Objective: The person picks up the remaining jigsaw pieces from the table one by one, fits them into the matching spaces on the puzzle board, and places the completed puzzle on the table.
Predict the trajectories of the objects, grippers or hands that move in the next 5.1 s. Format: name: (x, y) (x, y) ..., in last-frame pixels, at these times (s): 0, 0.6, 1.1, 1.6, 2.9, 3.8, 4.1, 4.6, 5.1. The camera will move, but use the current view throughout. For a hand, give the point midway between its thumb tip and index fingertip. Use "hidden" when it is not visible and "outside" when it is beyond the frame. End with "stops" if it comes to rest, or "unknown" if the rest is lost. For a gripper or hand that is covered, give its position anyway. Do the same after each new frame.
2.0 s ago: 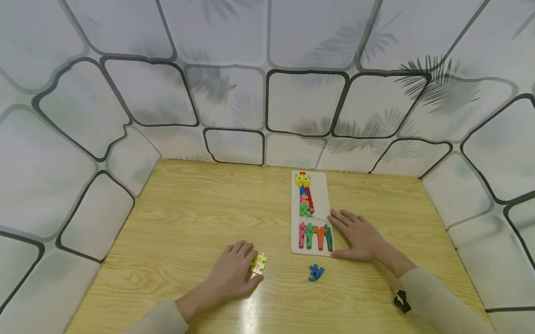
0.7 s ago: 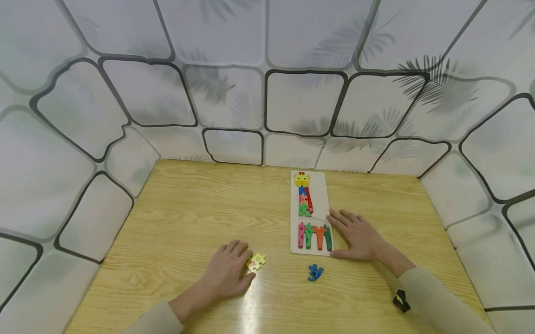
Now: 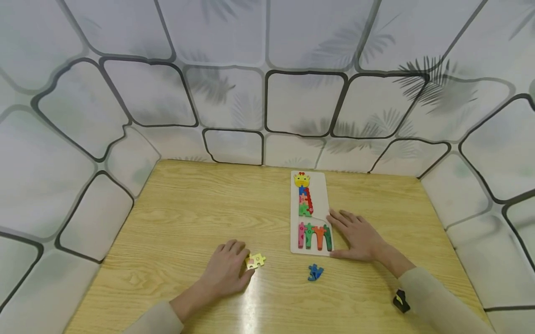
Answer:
yellow jigsaw piece: (256, 262) (257, 260) (260, 256) (265, 250) (282, 240) (291, 232) (292, 229) (296, 226) (299, 223)
left hand: (251, 261) (253, 261) (256, 256) (262, 249) (280, 239) (288, 231) (289, 228) (293, 225) (296, 223)

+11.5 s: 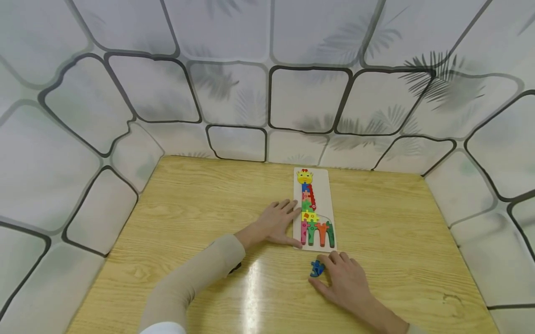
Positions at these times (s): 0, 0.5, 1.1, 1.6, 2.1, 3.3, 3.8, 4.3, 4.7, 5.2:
right hand: (313, 269) (314, 270) (313, 270) (313, 271) (317, 272) (317, 271) (318, 271) (320, 270) (320, 267) (321, 260)

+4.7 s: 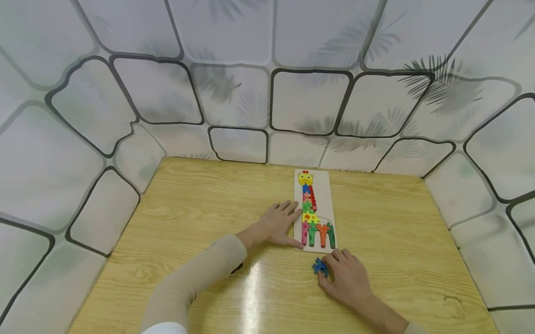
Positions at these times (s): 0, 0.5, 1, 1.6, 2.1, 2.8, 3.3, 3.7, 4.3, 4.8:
blue jigsaw piece: (321, 267) (322, 260) (325, 253) (326, 243) (327, 238) (326, 231) (326, 226) (326, 222) stops
right hand: (321, 268) (322, 261) (324, 253) (326, 244) (325, 238) (324, 232) (325, 227) (325, 223) stops

